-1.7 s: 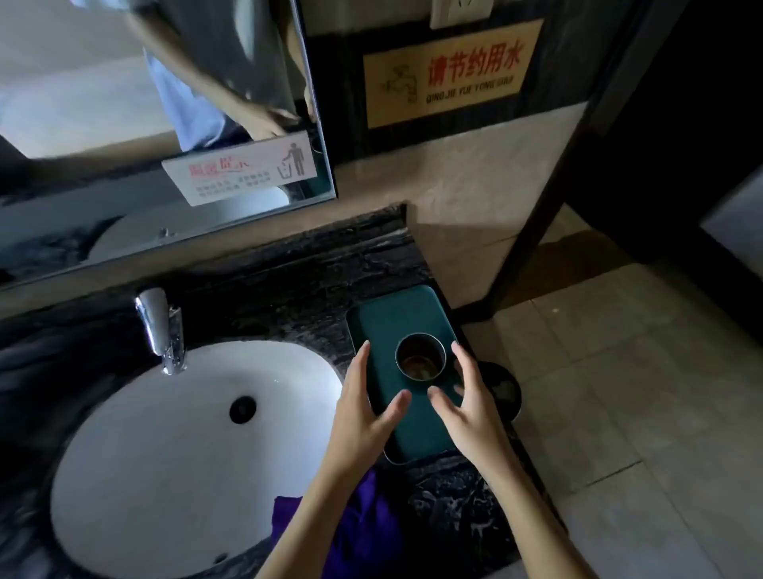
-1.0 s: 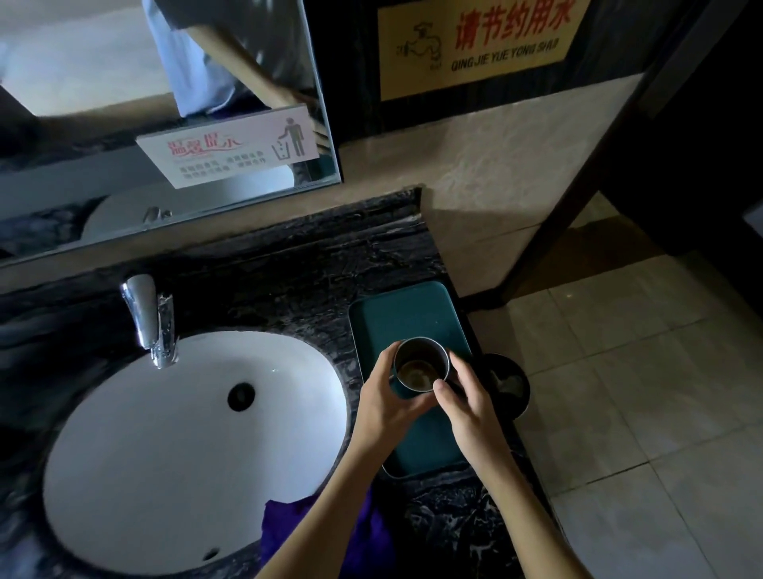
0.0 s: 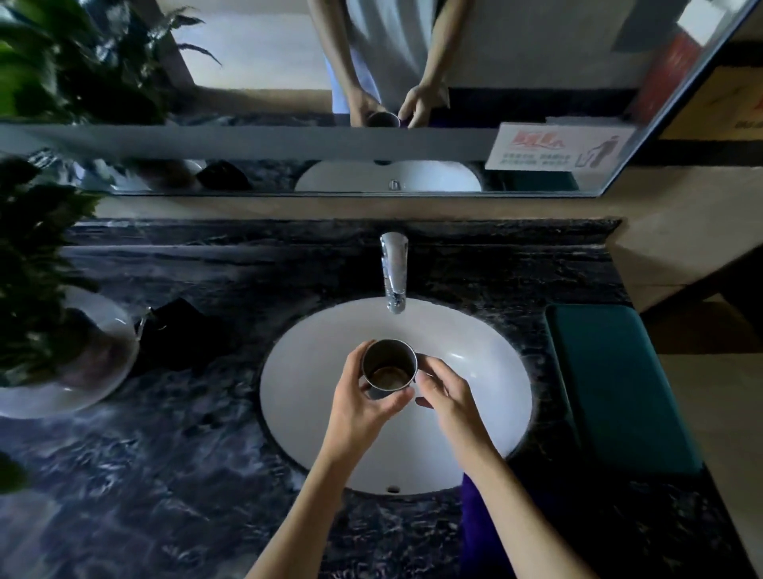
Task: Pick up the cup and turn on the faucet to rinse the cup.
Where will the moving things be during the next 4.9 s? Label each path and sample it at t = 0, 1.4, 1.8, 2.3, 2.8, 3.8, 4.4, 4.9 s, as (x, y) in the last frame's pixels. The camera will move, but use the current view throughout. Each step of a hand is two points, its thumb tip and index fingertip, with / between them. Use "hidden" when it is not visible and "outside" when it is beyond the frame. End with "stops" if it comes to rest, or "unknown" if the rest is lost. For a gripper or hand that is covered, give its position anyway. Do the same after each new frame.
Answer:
dark green metal cup: (390, 368) (362, 339) (382, 339) (384, 338) (384, 337) (393, 342) (391, 336) (391, 334)
left hand: (409, 389)/(381, 345) (381, 355)/(360, 323) (397, 357)/(377, 329) (398, 356)/(382, 327) (399, 356)/(384, 324) (375, 321)/(401, 342) stops
right hand: (418, 370)/(400, 355) (396, 267)/(389, 280) (434, 333)/(426, 329) (431, 355)/(422, 351) (427, 350)/(418, 349) (403, 327)/(402, 341) (387, 328)/(395, 332) (394, 324)/(398, 329)

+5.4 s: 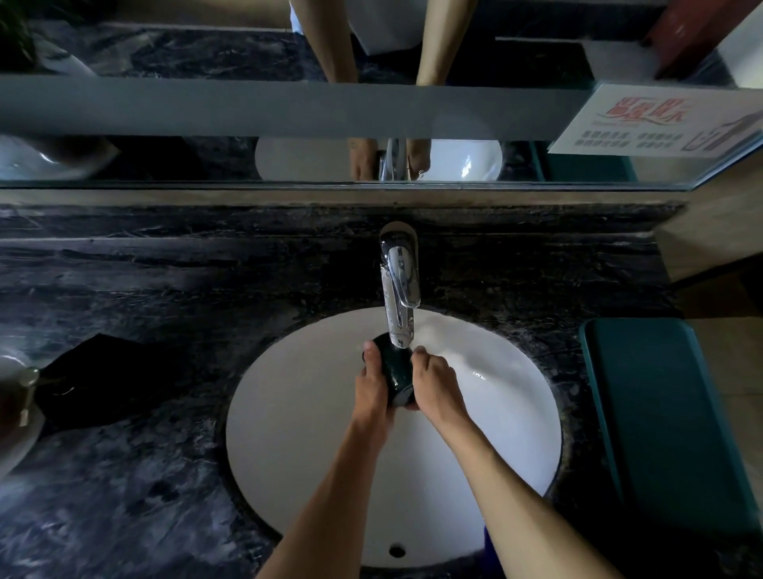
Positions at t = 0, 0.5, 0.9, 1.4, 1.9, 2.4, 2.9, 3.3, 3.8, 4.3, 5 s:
left hand: (370, 342)/(402, 354) (372, 341)/(414, 356) (365, 344)/(390, 369) (410, 360)/(393, 350) (412, 383)/(385, 340) (369, 363)/(374, 352) (369, 362)/(380, 356) (386, 364)/(388, 352) (418, 380)/(383, 342) (388, 342)/(404, 357) (384, 342)/(398, 355)
right hand: (415, 361)/(410, 368) (417, 354)/(407, 368) (401, 341)/(396, 346) (412, 351)/(391, 359) (412, 360)/(402, 347) (405, 362)/(396, 348) (403, 359)/(397, 347) (409, 359)/(400, 349) (414, 354)/(402, 350) (419, 351)/(398, 365) (404, 373)/(412, 365)

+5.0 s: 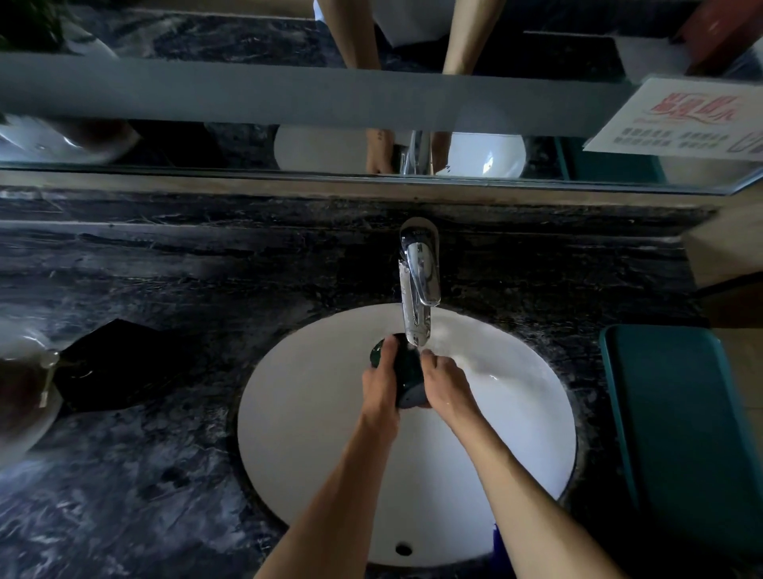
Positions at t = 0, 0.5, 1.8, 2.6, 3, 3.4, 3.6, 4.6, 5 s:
dark green metal cup: (404, 372) (413, 371) (412, 363) (413, 362) (405, 354) (407, 371) (413, 366) (417, 368) (406, 365)
left hand: (397, 339)/(411, 353) (403, 329)/(419, 350) (435, 388)/(412, 343) (431, 383)/(410, 340) (426, 369)/(405, 336) (388, 338)/(411, 355) (404, 337)/(423, 352) (400, 329)/(427, 352) (385, 332)/(407, 355)
right hand: (416, 371)/(425, 364) (434, 355)/(415, 367) (432, 344)/(405, 350) (438, 366)/(423, 366) (437, 359)/(425, 358) (412, 357)/(408, 354) (429, 347)/(412, 360) (436, 349)/(414, 361) (415, 345)/(409, 348)

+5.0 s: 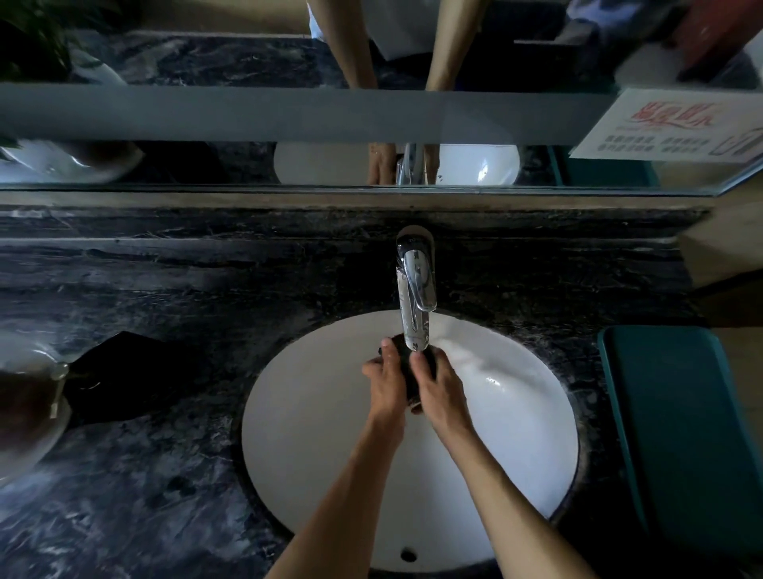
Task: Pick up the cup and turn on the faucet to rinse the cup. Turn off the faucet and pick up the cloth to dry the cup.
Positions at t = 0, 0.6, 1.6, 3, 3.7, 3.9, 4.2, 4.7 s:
dark green metal cup: (407, 370) (404, 365) (376, 407) (405, 497) (400, 532) (362, 521) (369, 501) (382, 498)
purple cloth: (507, 559) (507, 559) (507, 559) outside (442, 556) (397, 570) (414, 520) (421, 515)
left hand: (385, 338)/(407, 360) (385, 341)/(413, 363) (379, 381)/(384, 387) (402, 466)/(408, 470) (406, 494)/(438, 473) (358, 476)/(388, 472) (406, 489)/(402, 480) (376, 478)/(408, 463)
right hand: (414, 351)/(409, 353) (412, 349)/(404, 348) (429, 295)/(417, 325) outside/(543, 560) (502, 563)/(452, 466) outside/(410, 493) (431, 474)/(428, 410) (416, 506)/(452, 400)

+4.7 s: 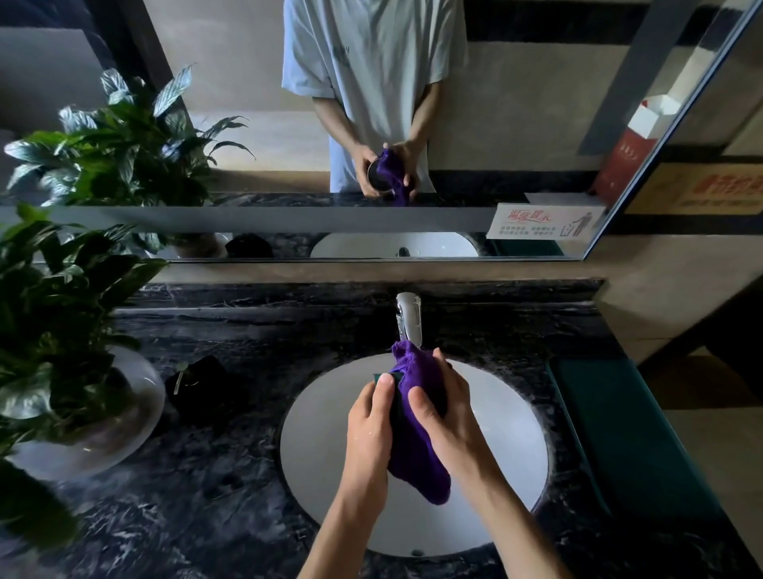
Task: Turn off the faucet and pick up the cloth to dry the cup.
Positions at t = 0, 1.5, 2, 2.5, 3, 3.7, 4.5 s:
dark green metal cup: (393, 404) (406, 399) (413, 399) (431, 399) (423, 385) (428, 389) (436, 368)
purple cloth: (417, 420) (432, 413) (437, 393) (425, 412) (397, 380) (402, 383) (398, 367)
left hand: (390, 373)/(408, 396) (393, 374)/(412, 385) (402, 365)/(379, 356) (397, 371)/(415, 373) (387, 352)/(418, 344) (425, 374)/(422, 352) (419, 364)/(418, 338)
right hand: (412, 384)/(429, 346) (445, 358)/(417, 362) (436, 371)/(441, 346) (435, 381)/(434, 357) (430, 371)/(455, 329) (430, 371)/(427, 350) (429, 366)/(457, 328)

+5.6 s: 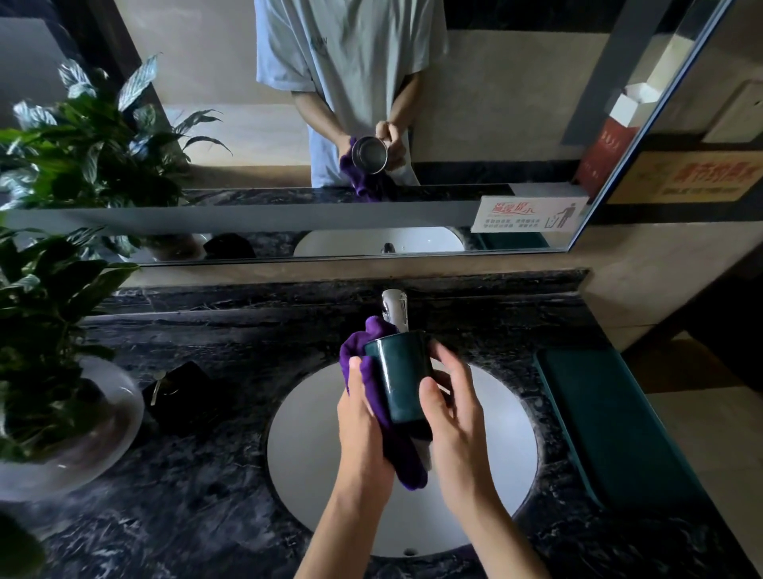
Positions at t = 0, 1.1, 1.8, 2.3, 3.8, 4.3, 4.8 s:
dark green metal cup: (402, 378) (407, 368) (414, 371) (404, 382) (388, 384) (424, 389) (430, 364)
purple cloth: (379, 404) (379, 380) (373, 370) (376, 390) (409, 435) (409, 410) (466, 348)
left hand: (371, 356)/(387, 345) (408, 362)/(397, 332) (403, 360)/(401, 338) (370, 349)/(401, 352) (392, 379)/(424, 372) (423, 377)/(432, 365) (391, 354)/(396, 320)
right hand: (427, 378)/(427, 344) (409, 380)/(431, 336) (404, 385)/(434, 335) (436, 372)/(419, 353) (443, 396)/(438, 405) (453, 372)/(403, 369) (476, 348)/(458, 330)

